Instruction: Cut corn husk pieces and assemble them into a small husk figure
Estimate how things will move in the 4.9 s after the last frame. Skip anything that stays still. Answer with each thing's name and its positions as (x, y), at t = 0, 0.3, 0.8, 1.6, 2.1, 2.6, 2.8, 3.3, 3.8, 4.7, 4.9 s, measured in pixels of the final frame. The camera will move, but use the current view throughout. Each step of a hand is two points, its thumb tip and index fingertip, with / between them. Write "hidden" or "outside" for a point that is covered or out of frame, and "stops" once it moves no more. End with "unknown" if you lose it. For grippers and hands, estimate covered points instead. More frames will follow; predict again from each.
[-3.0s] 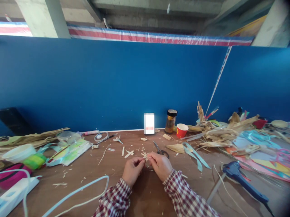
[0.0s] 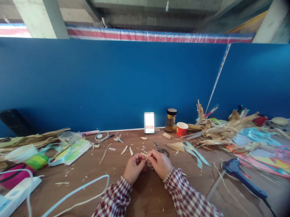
thin wooden stick: (162, 164) (162, 164) (173, 159) (163, 165) (167, 162) (166, 160) (165, 161) (162, 164) (165, 163) (161, 165) (162, 163)
small corn husk strip: (145, 158) (145, 160) (149, 156) (147, 162) (149, 158) (149, 161) (146, 157) (145, 158) (138, 157) (143, 160) (144, 159)
left hand: (148, 160)/(146, 160) (148, 160)/(148, 164) (148, 160)/(150, 165) (148, 161)/(149, 168) (149, 162)/(150, 168) (148, 164)/(148, 171) (146, 159)/(147, 165) (146, 158)/(147, 159) (141, 154)/(139, 153) (148, 161)/(143, 150) (149, 160)/(147, 157)
right hand: (149, 156)/(148, 158) (148, 157)/(147, 160) (159, 149)/(156, 150) (149, 158)/(148, 166) (155, 152)/(152, 153) (151, 156)/(149, 154) (151, 158)/(148, 155) (149, 159)/(147, 154) (153, 154)/(150, 155) (148, 159)/(145, 158) (149, 156)/(144, 156)

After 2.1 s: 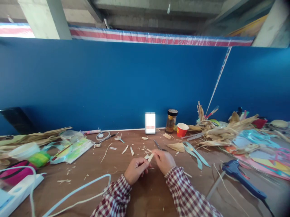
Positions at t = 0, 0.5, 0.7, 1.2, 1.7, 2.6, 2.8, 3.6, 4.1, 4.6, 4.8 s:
thin wooden stick: (167, 162) (166, 159) (165, 160) (162, 163) (165, 163) (161, 164) (163, 163) (169, 160) (169, 161) (168, 163) (166, 162)
small corn husk strip: (150, 158) (149, 161) (147, 157) (146, 157) (139, 156) (144, 159) (145, 158) (148, 157) (144, 158) stops
left hand: (150, 161)/(150, 168) (149, 164)/(149, 171) (147, 159)/(147, 164) (147, 157)/(148, 158) (141, 153)/(139, 153) (148, 161)/(144, 150) (149, 159)/(148, 157) (145, 158)/(147, 165) (141, 160)/(141, 162) stops
right hand: (156, 152)/(152, 153) (152, 155)/(150, 154) (151, 157)/(149, 154) (149, 158)/(148, 154) (154, 154)/(151, 155) (149, 158)/(146, 157) (150, 156)/(145, 156) (159, 149)/(156, 150) (156, 151)/(154, 153) (154, 153)/(152, 154) (154, 153)/(152, 154)

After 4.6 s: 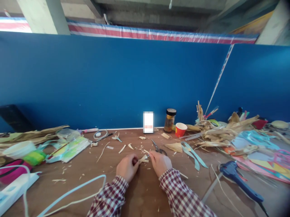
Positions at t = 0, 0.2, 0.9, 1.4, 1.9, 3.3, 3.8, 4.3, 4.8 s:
thin wooden stick: (164, 163) (163, 163) (163, 163) (163, 161) (162, 160) (169, 155) (160, 162) (168, 157) (158, 162)
small corn husk strip: (131, 146) (131, 146) (129, 143) (132, 149) (139, 162) (142, 159) (144, 158) (143, 157) (138, 160)
left hand: (138, 162)/(138, 161) (136, 161)/(138, 162) (128, 151)/(131, 147) (136, 153)/(136, 150) (145, 159)/(144, 161) (146, 159)/(145, 164) (146, 160)/(146, 163) (144, 159)/(144, 162) (143, 158)/(142, 161)
right hand: (151, 153)/(149, 154) (151, 154)/(149, 154) (151, 154)/(149, 155) (151, 152)/(151, 154) (152, 151)/(150, 149) (159, 146)/(158, 141) (148, 155)/(147, 158) (157, 147)/(155, 149) (146, 157)/(143, 155)

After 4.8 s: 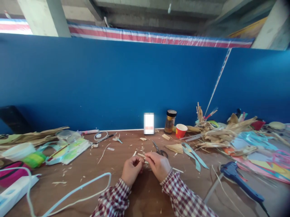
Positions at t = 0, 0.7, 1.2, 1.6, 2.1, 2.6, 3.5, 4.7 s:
thin wooden stick: (160, 163) (158, 165) (157, 165) (159, 163) (158, 165) (158, 166) (169, 157) (161, 163)
left hand: (145, 160)/(144, 163) (143, 158)/(140, 156) (146, 161)/(146, 161) (148, 162)/(148, 164) (146, 161)/(146, 164) (145, 160)/(145, 165) (144, 158)/(143, 163) (145, 161)/(144, 169)
right hand: (147, 158)/(144, 156) (146, 160)/(144, 157) (146, 161)/(145, 153) (148, 157)/(146, 159) (147, 159)/(143, 157) (146, 160)/(143, 154) (159, 148)/(157, 144) (148, 157)/(146, 160)

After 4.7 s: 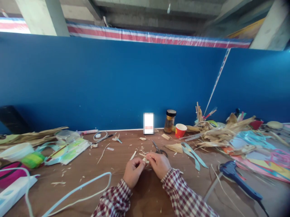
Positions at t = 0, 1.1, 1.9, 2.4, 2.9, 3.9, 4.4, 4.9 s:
thin wooden stick: (161, 163) (166, 162) (165, 163) (165, 164) (163, 162) (158, 164) (173, 157) (160, 163)
small corn husk strip: (133, 155) (133, 155) (133, 155) (132, 156) (135, 151) (142, 161) (149, 159) (144, 161)
left hand: (145, 161)/(144, 168) (137, 160)/(138, 162) (129, 157)/(129, 160) (129, 158)/(129, 161) (135, 153)/(134, 153) (147, 161)/(147, 165) (148, 162)/(146, 168) (147, 162)/(146, 168)
right hand: (148, 156)/(146, 160) (153, 153)/(152, 157) (152, 154)/(151, 158) (152, 154)/(151, 158) (152, 154)/(150, 150) (147, 159)/(143, 156) (160, 147)/(158, 148) (148, 158)/(145, 160)

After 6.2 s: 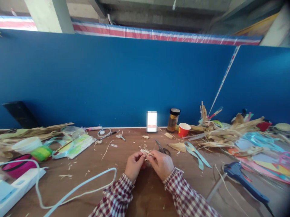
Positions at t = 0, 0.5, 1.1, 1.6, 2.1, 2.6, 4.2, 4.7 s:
thin wooden stick: (163, 160) (162, 163) (163, 161) (179, 156) (174, 157) (168, 148) (164, 146) (164, 146)
small corn husk strip: (145, 153) (146, 158) (149, 157) (144, 156) (146, 156) (146, 157) (144, 157) (144, 157)
left hand: (148, 155)/(147, 157) (150, 159)/(149, 161) (150, 158)/(150, 164) (139, 153)/(140, 153) (143, 157)/(144, 158) (146, 161)/(148, 154) unknown
right hand: (151, 155)/(150, 156) (150, 157)/(145, 154) (151, 154)/(147, 155) (168, 145)/(166, 143) (169, 147)/(166, 146) (171, 150)/(167, 149) (161, 152)/(160, 151) (160, 152)/(160, 150)

